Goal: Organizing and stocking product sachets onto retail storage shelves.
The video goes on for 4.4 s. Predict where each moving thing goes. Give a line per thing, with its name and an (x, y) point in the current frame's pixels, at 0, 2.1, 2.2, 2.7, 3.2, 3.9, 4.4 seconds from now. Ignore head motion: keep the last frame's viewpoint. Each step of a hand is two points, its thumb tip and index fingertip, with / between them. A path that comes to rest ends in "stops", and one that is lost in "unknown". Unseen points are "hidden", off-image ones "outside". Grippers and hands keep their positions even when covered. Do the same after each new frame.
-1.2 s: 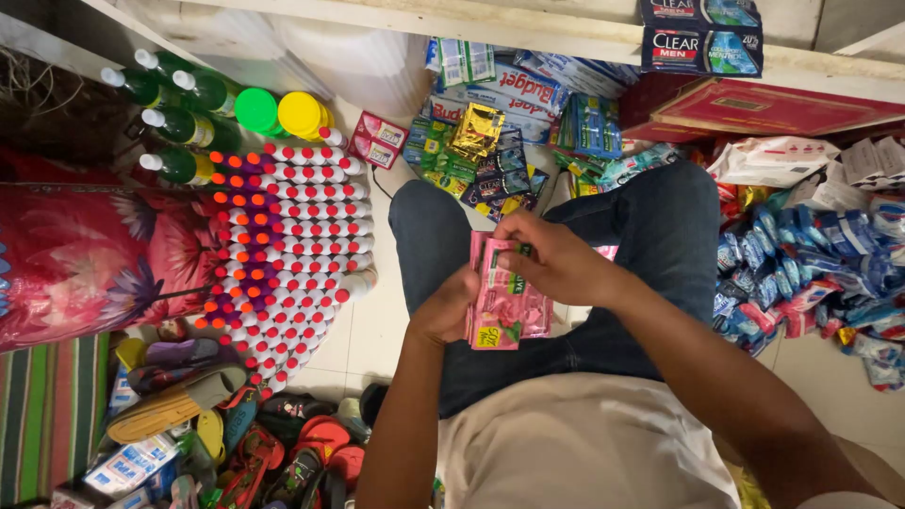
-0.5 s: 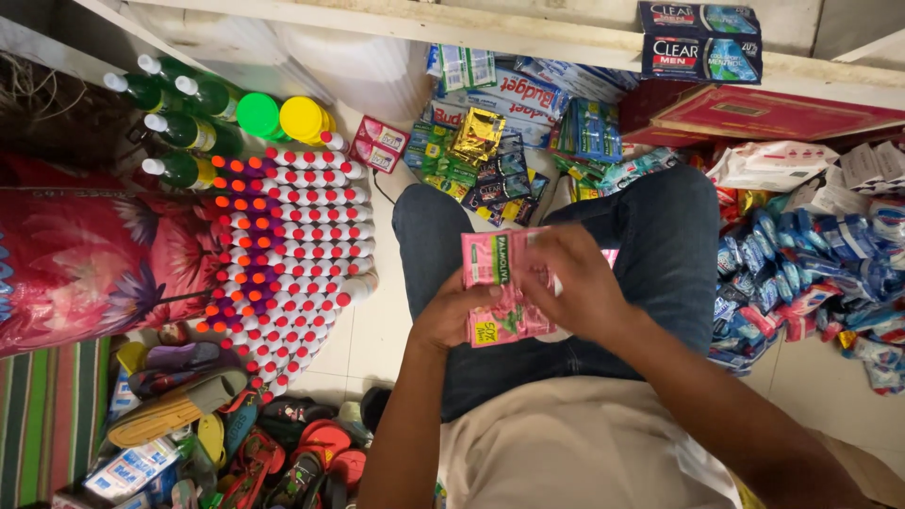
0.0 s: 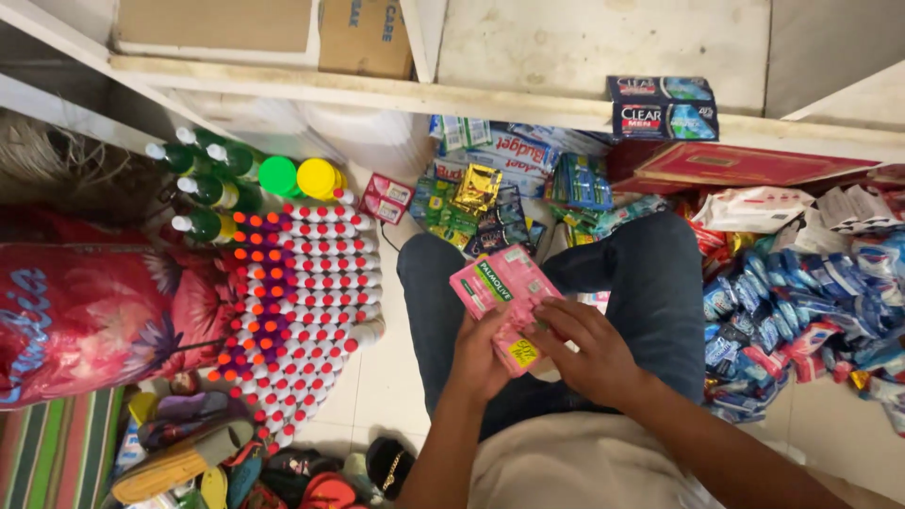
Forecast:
pink Palmolive sachet bundle: (511, 307) hidden hidden hidden outside hidden hidden

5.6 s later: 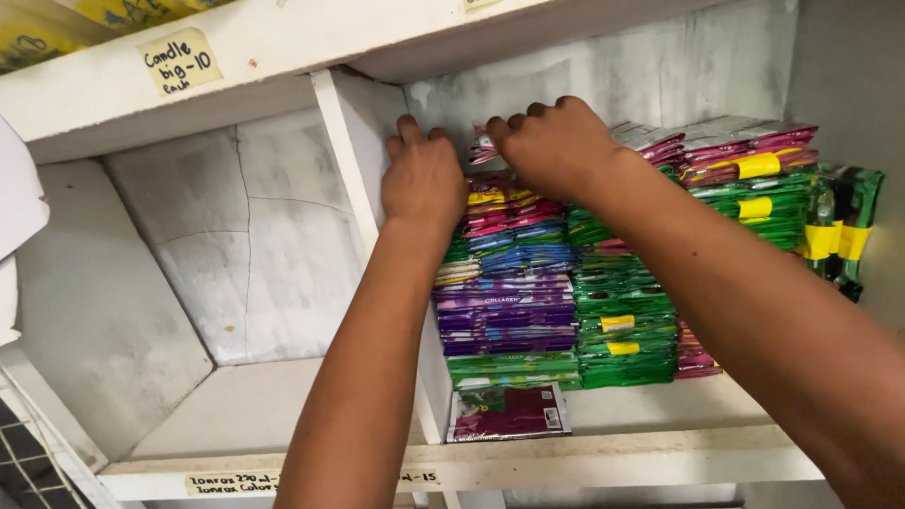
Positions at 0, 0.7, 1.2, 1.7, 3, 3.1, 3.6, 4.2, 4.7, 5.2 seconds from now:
pink Palmolive sachet bundle: (495, 146) (489, 179) (498, 175) (504, 170) hidden hidden hidden hidden hidden hidden
left hand: (444, 169)/(435, 152) (456, 194)/(461, 174) (466, 196)/(458, 194) (447, 221)/(440, 141) outside outside outside outside outside outside
right hand: (519, 147)/(509, 133) (498, 189)/(497, 182) (528, 178)/(521, 181) (543, 211)/(522, 159) outside outside outside outside outside outside

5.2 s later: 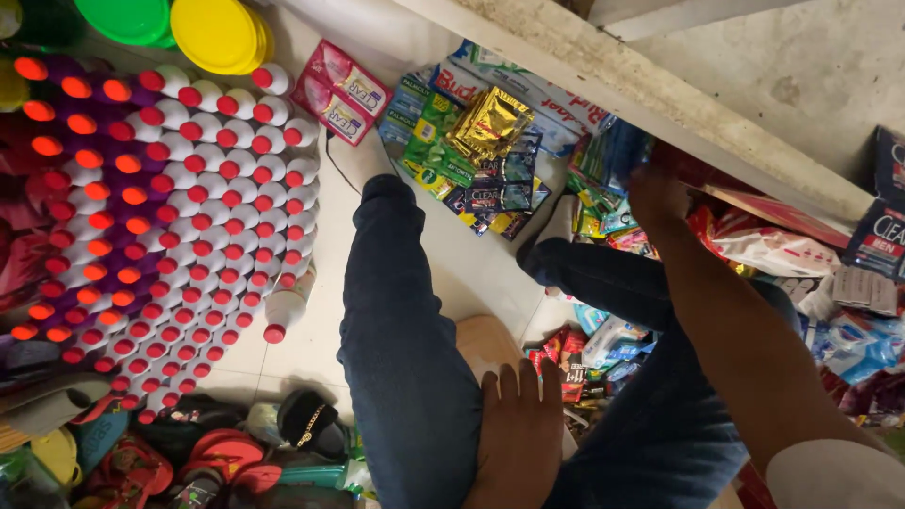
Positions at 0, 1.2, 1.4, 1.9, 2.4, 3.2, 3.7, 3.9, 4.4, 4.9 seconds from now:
blue Palmolive sachet strip: (618, 156) (573, 320) (547, 341) (570, 475) outside (619, 489) (605, 470) (604, 473) (603, 475) (613, 485)
left hand: (547, 405)/(542, 361) (550, 387)/(526, 360) (510, 387)/(515, 376) outside outside (446, 489)/(460, 471) (434, 470)/(440, 446) (439, 476)/(443, 450) (440, 479)/(446, 451) (449, 483)/(452, 450)
right hand: (637, 180)/(643, 186) (540, 444)/(537, 434) (534, 452)/(527, 450) (595, 429)/(599, 370) (655, 452)/(652, 435) (762, 491)/(751, 459) (705, 480)/(684, 444) (691, 480)/(672, 440) (674, 492)/(655, 452) (700, 504)/outside

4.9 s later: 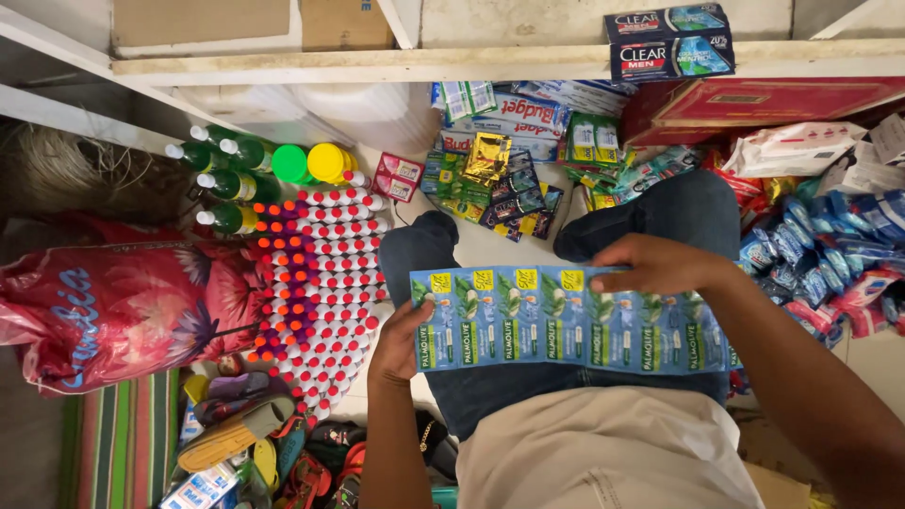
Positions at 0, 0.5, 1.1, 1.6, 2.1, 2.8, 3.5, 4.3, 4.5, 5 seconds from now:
blue Palmolive sachet strip: (570, 318) (586, 336) (620, 314) (617, 305) (610, 310) (585, 309) (588, 307) (594, 317) stops
left hand: (426, 309)/(435, 297) (473, 307)/(486, 293) (496, 288)/(517, 296) (476, 278)/(505, 293) (518, 315)/(518, 294) (468, 313)/(468, 291) (471, 306)/(473, 287) (485, 302)/(486, 281) (502, 299)/(501, 279) (519, 268)/(536, 264)
right hand: (601, 289)/(603, 298) (610, 320)/(613, 321) (511, 290)/(511, 282) (497, 285)/(505, 262) (504, 283)/(509, 254) (616, 270)/(607, 268) (630, 276)/(636, 281) (633, 297)/(638, 299) (625, 302)/(629, 301) (565, 289)/(569, 285)

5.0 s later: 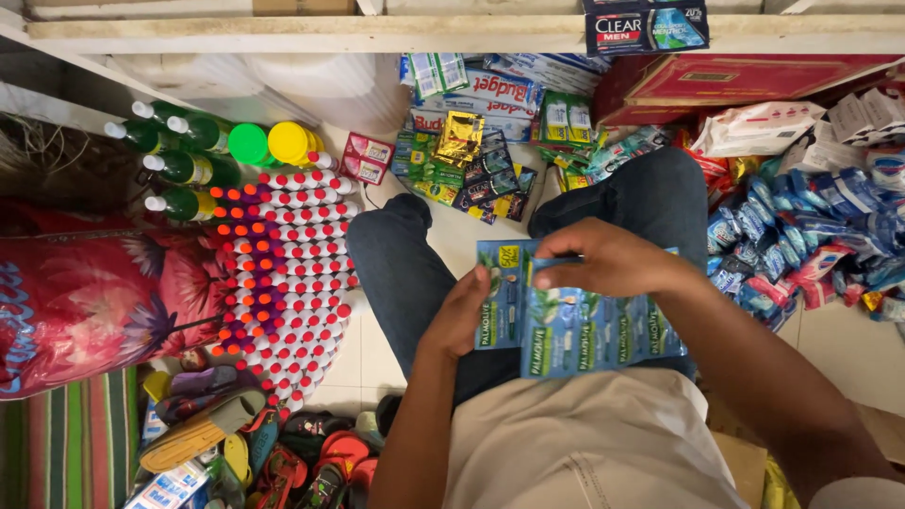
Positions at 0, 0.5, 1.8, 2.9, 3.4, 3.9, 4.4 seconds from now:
blue Palmolive sachet strip: (573, 314) (575, 307) (567, 302) (551, 302) (520, 301) (517, 283) (515, 268)
left hand: (493, 267)/(510, 262) (479, 278)/(511, 272) (524, 312)/(515, 278) (524, 308)/(514, 277) (464, 278)/(509, 270) (506, 282)/(497, 266) (488, 258)/(492, 271)
right hand: (540, 287)/(544, 283) (506, 273)/(508, 263) (615, 240)/(620, 233) (599, 303)/(587, 275) (508, 277)/(505, 250) (550, 248)/(550, 234) (538, 260)/(543, 240)

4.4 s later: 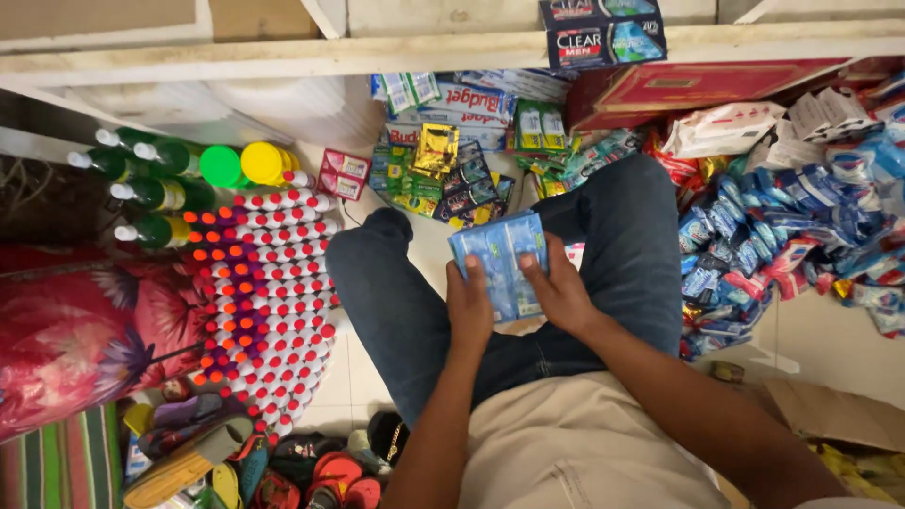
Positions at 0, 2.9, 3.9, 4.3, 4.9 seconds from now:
blue Palmolive sachet strip: (502, 266) outside hidden hidden hidden
left hand: (474, 258)/(479, 269) outside unknown
right hand: (523, 256)/(528, 236) outside unknown

